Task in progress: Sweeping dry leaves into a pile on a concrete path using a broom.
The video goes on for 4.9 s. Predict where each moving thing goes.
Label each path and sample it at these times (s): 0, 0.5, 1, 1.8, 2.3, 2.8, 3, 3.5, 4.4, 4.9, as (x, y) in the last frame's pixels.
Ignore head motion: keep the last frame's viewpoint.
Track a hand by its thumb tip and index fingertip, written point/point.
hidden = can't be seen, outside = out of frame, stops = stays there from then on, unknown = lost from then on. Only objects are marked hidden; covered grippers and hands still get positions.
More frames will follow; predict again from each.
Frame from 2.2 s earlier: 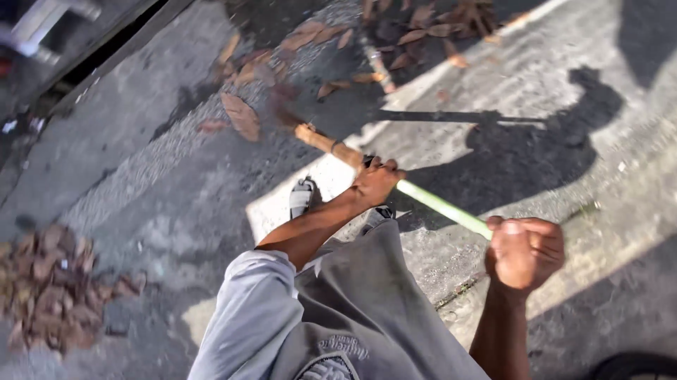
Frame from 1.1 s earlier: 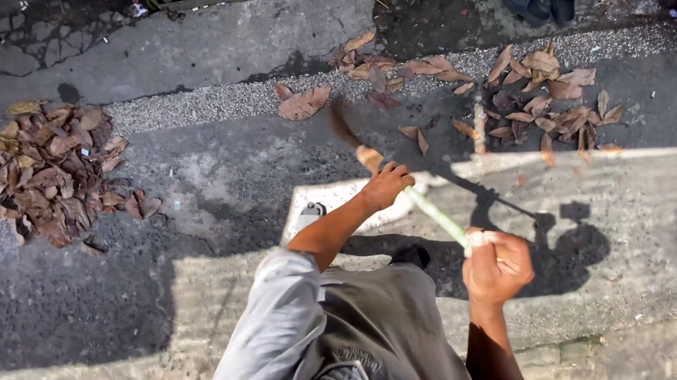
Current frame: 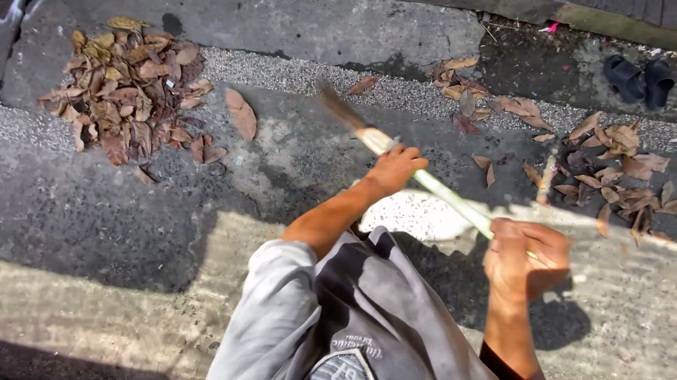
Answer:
green-handled stick broom: (421, 176) (410, 180) (427, 171) (452, 201) (535, 227) (498, 223) (523, 229) (494, 225) (455, 182) (482, 207)
small reddish-brown leaf: (362, 84) (362, 84) (332, 85) (249, 128) stops
small yellow-orange leaf: (461, 62) (461, 62) (461, 62) (461, 62) (461, 62) (458, 79) (437, 69) (374, 104) stops
left hand: (409, 172)/(424, 168) (405, 179)/(419, 174) (420, 169)/(434, 163) (432, 190)/(447, 193) (510, 213)/(528, 221) (478, 210)/(500, 218) (501, 222)/(519, 227) (475, 213)/(501, 213) (434, 173)/(456, 172) (457, 197)/(488, 189)
right hand: (508, 226)/(516, 225) (482, 219)/(493, 222) (503, 222)/(505, 228) (527, 262)/(536, 263) (610, 341)/(608, 349) (583, 343)/(587, 348) outside (655, 346)/(646, 356) (569, 255)/(579, 253) (634, 333)/(644, 329)

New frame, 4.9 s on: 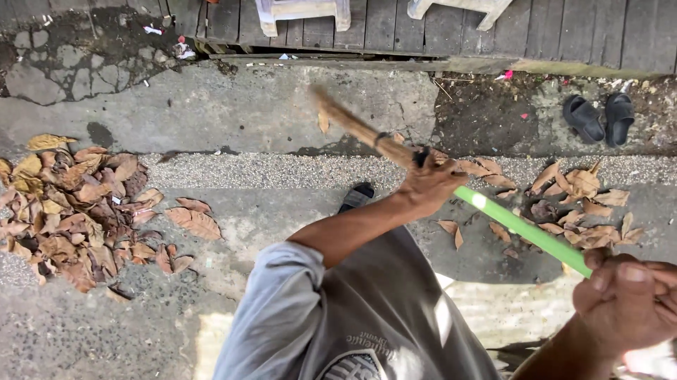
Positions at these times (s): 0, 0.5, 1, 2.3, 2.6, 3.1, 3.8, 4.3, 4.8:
green-handled stick broom: (460, 192) (408, 194) (396, 200) (324, 186) (362, 175) (380, 196) (427, 247) (498, 288) (518, 294)
left hand: (435, 190)/(461, 176) (385, 193)/(402, 187) (381, 196)/(397, 192) (321, 186)/(332, 179) (352, 179)/(361, 175) (363, 201)/(379, 195) (405, 238)/(422, 245) (466, 270)/(479, 278) (482, 278)/(489, 285)
right hand: (625, 273)/(633, 267) (529, 223)/(533, 214) (499, 222)/(494, 217) (400, 198)/(400, 197) (453, 199)/(449, 197) (459, 241)/(459, 231) (467, 315)/(477, 317) outside outside

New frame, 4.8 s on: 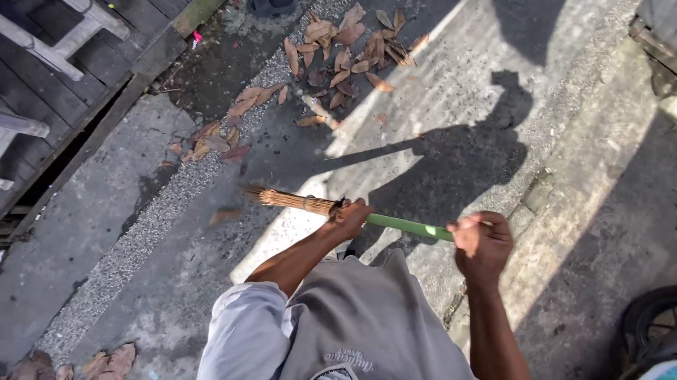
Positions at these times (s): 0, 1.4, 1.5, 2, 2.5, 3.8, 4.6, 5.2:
green-handled stick broom: (371, 218) (522, 64) (551, 36) (525, 36) (559, 11) (533, 22) (533, 37) (555, 57)
left hand: (360, 219)/(370, 219) (496, 85)/(506, 75) (531, 54)/(539, 49) (497, 71)/(504, 60) (528, 42)/(535, 37) (502, 58)/(510, 44) (504, 71)/(515, 54) (515, 92)/(527, 80)
right hand: (469, 223)/(474, 221) outside outside outside outside outside outside outside

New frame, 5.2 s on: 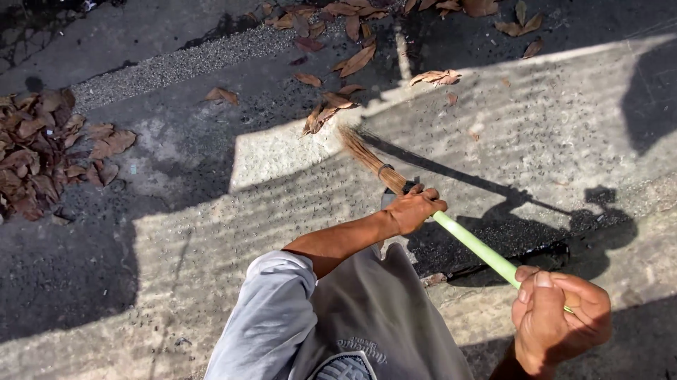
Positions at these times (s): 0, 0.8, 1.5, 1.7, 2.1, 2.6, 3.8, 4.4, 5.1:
green-handled stick broom: (438, 216) (330, 208) (192, 200) (187, 197) (192, 191) (173, 194) (96, 194) (67, 179) outside
left hand: (418, 213)/(436, 212) (335, 201)/(350, 196) (219, 199)/(235, 193) (215, 199)/(230, 193) (219, 193)/(237, 188) (202, 198)/(220, 190) (135, 190)/(148, 185) (106, 178)/(119, 172) (35, 176)/(38, 167)
right hand: (543, 274)/(550, 277) (376, 252)/(377, 250) (199, 237)/(192, 238) (180, 250)/(173, 256) (190, 231)/(188, 230) (157, 240)/(149, 241) (56, 234)/(52, 238) (35, 224)/(28, 222) outside

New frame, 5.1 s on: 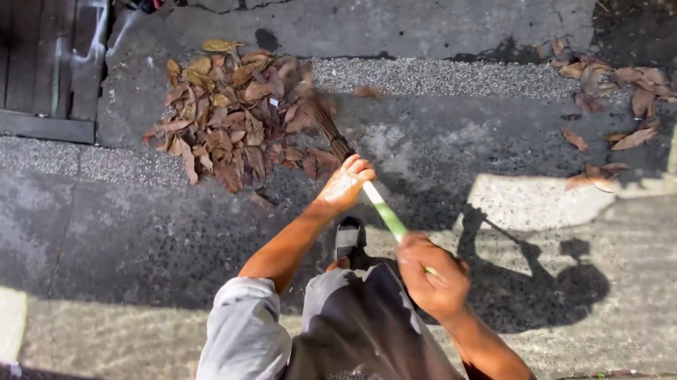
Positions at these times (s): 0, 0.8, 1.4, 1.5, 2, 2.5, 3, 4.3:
green-handled stick broom: (367, 187) (374, 169) (374, 188) (388, 194) (371, 224) (424, 220) (440, 232) (421, 258)
large broad brown leaf: hidden hidden (281, 68) (313, 125) stops
left hand: (366, 185)/(374, 177) (371, 168)/(379, 163) (366, 189)/(375, 183) (381, 189)/(391, 183) (361, 225)/(374, 217) (410, 212)/(422, 211) (422, 226)/(439, 226) (400, 250)/(416, 234)
right hand: (407, 251)/(414, 249) (448, 233)/(448, 231) (437, 246)/(439, 242) (460, 260)/(462, 254) (436, 268)/(438, 265) (484, 290)/(488, 287) (520, 324)/(526, 323) (536, 340)/(534, 341)

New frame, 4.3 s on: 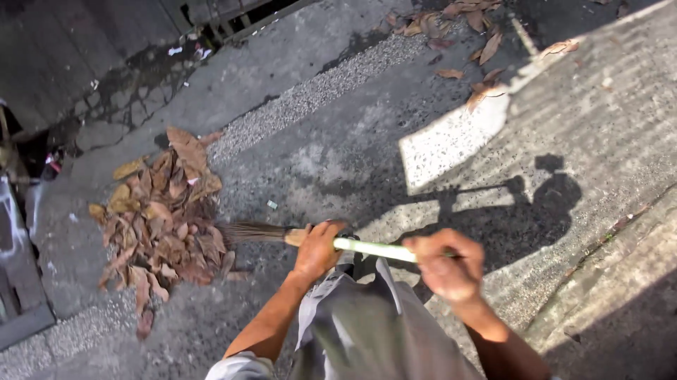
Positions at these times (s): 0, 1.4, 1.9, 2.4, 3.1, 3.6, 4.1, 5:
green-handled stick broom: (341, 244) (537, 196) (591, 188) (644, 102) (653, 82) (562, 134) (541, 131) (458, 173)
left hand: (342, 245)/(345, 224) (502, 189)/(522, 184) (550, 192)/(569, 189) (601, 114)/(609, 114) (601, 101)/(621, 89) (524, 145)/(544, 130) (512, 136)/(533, 122) (438, 178)/(449, 164)
right hand: (433, 254)/(430, 256) (659, 262)/(671, 261) outside outside outside outside outside (593, 181)/(603, 179)

